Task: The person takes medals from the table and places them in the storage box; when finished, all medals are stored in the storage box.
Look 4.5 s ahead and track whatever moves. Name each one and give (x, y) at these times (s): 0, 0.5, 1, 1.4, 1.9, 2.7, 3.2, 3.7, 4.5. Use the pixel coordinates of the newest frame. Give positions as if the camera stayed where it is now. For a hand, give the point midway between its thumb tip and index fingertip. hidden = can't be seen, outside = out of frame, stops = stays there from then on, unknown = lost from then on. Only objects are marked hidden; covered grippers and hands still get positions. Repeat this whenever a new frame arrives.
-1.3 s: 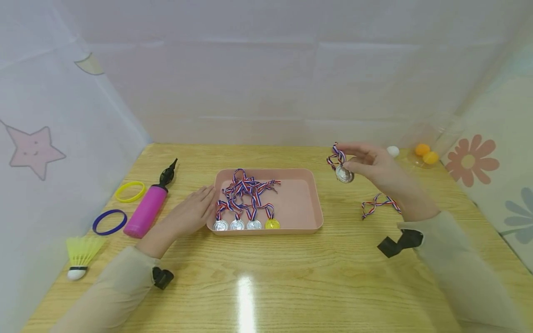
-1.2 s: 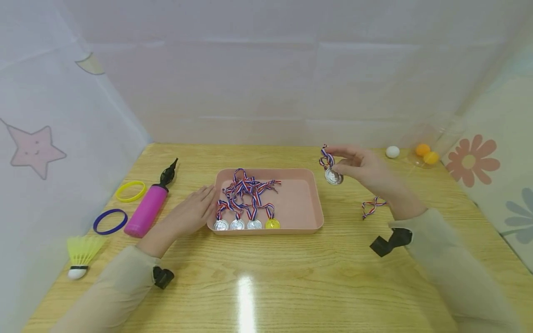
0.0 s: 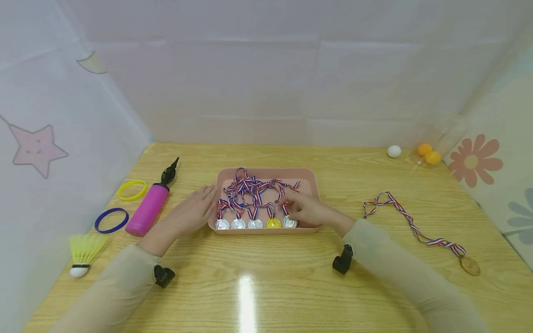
right hand: (276, 212) (277, 216) (276, 216) (283, 205) (322, 189) (429, 222) (444, 247) (452, 244) (447, 227)

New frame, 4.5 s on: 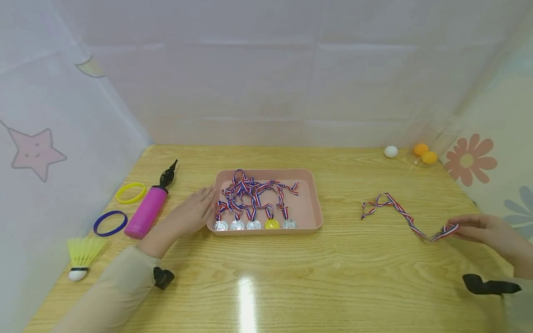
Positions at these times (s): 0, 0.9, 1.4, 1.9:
bronze medal with striped ribbon: (419, 232) (412, 205) (400, 179) (370, 158)
right hand: (443, 225) (419, 190) (402, 163) (379, 136)

